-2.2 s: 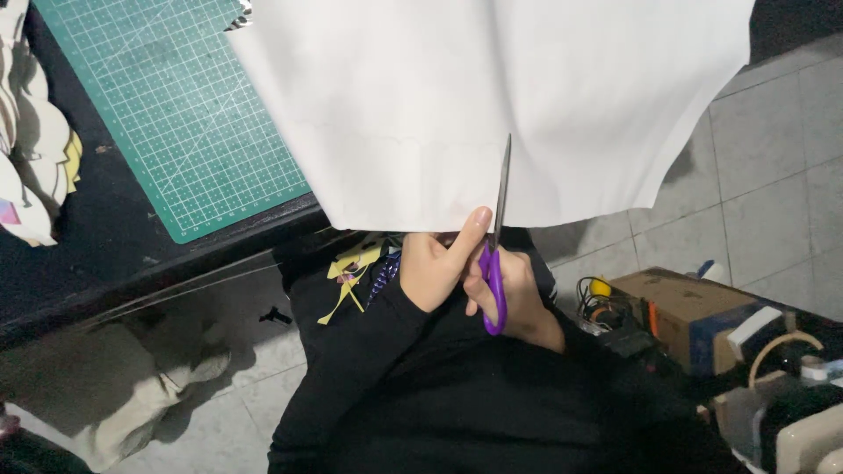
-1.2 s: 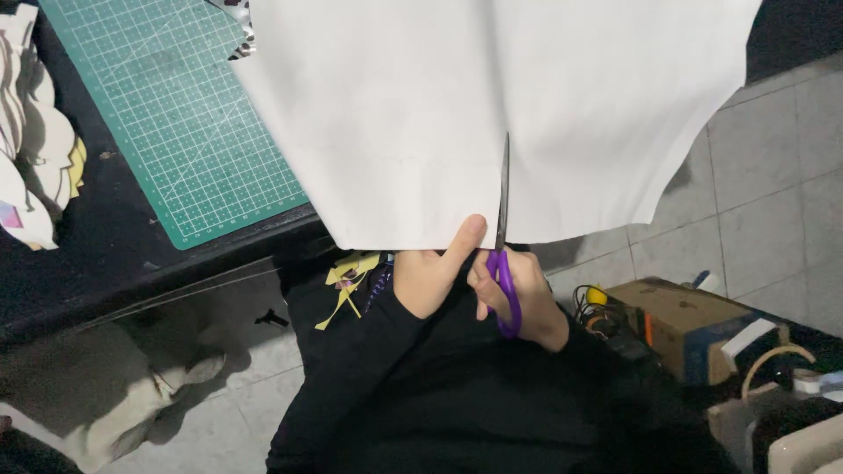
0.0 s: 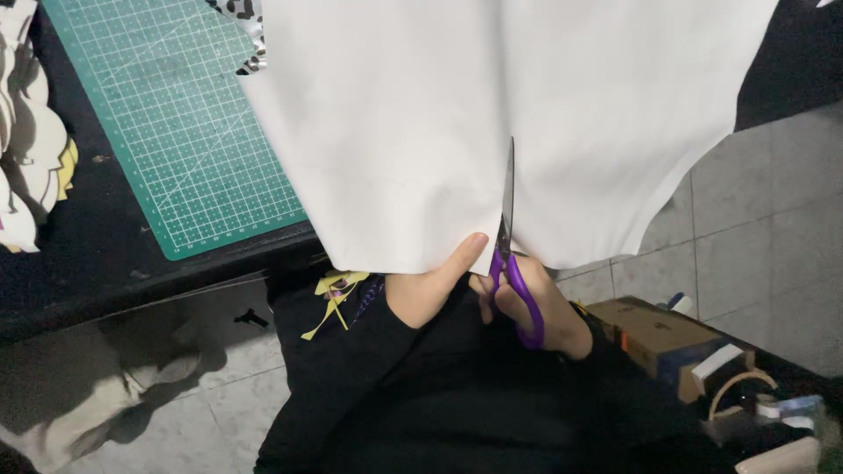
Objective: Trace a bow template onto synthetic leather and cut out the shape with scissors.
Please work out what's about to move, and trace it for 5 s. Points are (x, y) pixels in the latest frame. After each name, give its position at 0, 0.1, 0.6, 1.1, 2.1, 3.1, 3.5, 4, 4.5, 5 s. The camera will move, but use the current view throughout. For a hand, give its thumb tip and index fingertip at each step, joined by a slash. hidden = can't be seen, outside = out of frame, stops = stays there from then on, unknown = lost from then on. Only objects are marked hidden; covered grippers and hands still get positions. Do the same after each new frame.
purple-handled scissors: (507, 246) (507, 247) (507, 246) (515, 244) (572, 228) (544, 210) (541, 217) (536, 205) stops
white synthetic leather sheet: (501, 118) (499, 118) (496, 118) (498, 116) (531, 45) (547, 28) (541, 34) (527, 47) (511, 50) (505, 59)
left hand: (480, 242)/(476, 225) (479, 241)/(475, 224) (478, 245)/(477, 229) (480, 244)/(473, 221) (464, 236)/(462, 205) (455, 231)/(448, 205) (461, 227)/(449, 195) stops
right hand: (504, 294)/(490, 296) (506, 293)/(494, 296) (506, 295)/(492, 294) (515, 292)/(520, 295) (587, 265)/(606, 276) (583, 249)/(588, 244) (588, 246)/(584, 246) (578, 247)/(576, 235) (576, 230)/(571, 238) (570, 240)/(579, 232)

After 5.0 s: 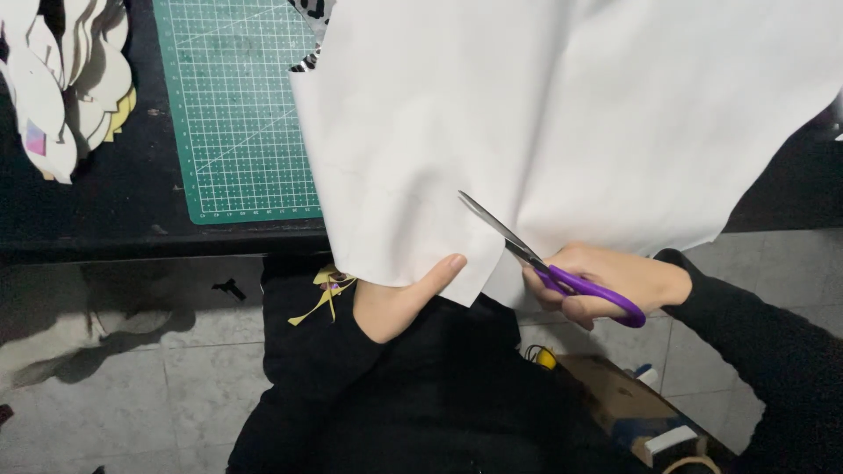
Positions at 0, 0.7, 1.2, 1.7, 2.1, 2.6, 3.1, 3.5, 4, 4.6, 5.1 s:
purple-handled scissors: (540, 266) (551, 262) (554, 264) (547, 261) (540, 257) (532, 255) (528, 253) (522, 248) (508, 237) (493, 232) (494, 233)
white synthetic leather sheet: (547, 125) (553, 127) (560, 126) (556, 123) (561, 120) (555, 118) (554, 115) (557, 111) (560, 108) (562, 106) (553, 104)
left hand: (460, 263)/(453, 232) (465, 272)/(459, 231) (458, 261)/(434, 199) (450, 263)/(436, 223) (433, 247)/(418, 213) (435, 250)/(424, 220) (435, 252)/(424, 222) (437, 255)/(425, 215) (409, 239)/(391, 204) (413, 242)/(399, 212) (373, 230)/(353, 195)
right hand: (562, 309)/(568, 299) (585, 310)/(597, 291) (591, 315)/(601, 293) (572, 322)/(597, 292) (578, 304)/(591, 285) (571, 300)/(578, 287) (560, 300)/(580, 283) (553, 301)/(574, 278) (542, 288)/(562, 268) (532, 290)/(546, 262) (528, 291)/(548, 264)

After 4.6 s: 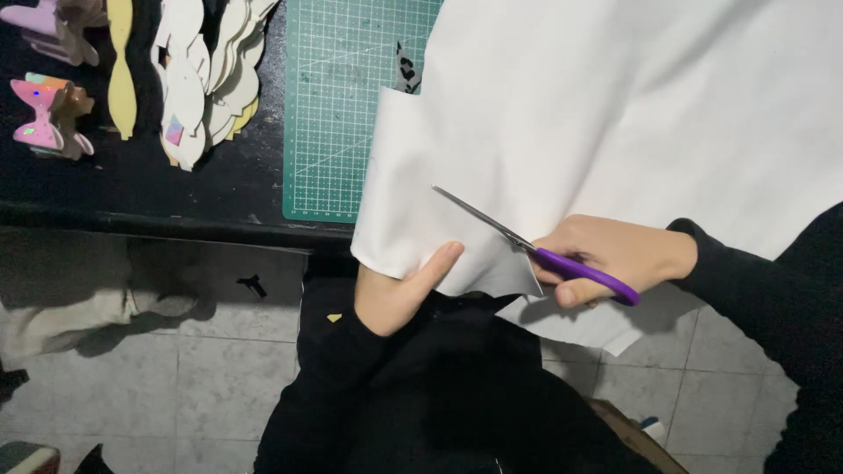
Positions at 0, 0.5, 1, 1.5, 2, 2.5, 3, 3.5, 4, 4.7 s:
purple-handled scissors: (532, 249) (534, 250) (525, 242) (511, 234) (506, 229) (496, 225) (485, 224) (476, 225) (484, 226) (471, 216)
white synthetic leather sheet: (613, 142) (605, 139) (610, 132) (614, 125) (608, 119) (606, 116) (610, 117) (611, 114) (606, 115) (602, 116)
left hand: (457, 250)/(445, 221) (422, 234)/(406, 200) (427, 240)/(415, 208) (434, 246)/(423, 218) (395, 226)/(378, 195) (393, 228)/(384, 199) (398, 234)/(386, 198) (403, 237)/(393, 202) (388, 226)/(361, 166) (375, 214)/(299, 117)
right hand: (569, 305)/(577, 282) (566, 306)/(579, 284) (550, 303)/(573, 275) (535, 294)/(560, 269) (533, 284)/(557, 263) (519, 286)/(546, 259) (507, 286)/(534, 255) (508, 285)/(525, 256) (497, 285)/(536, 258) (478, 280)/(516, 252)

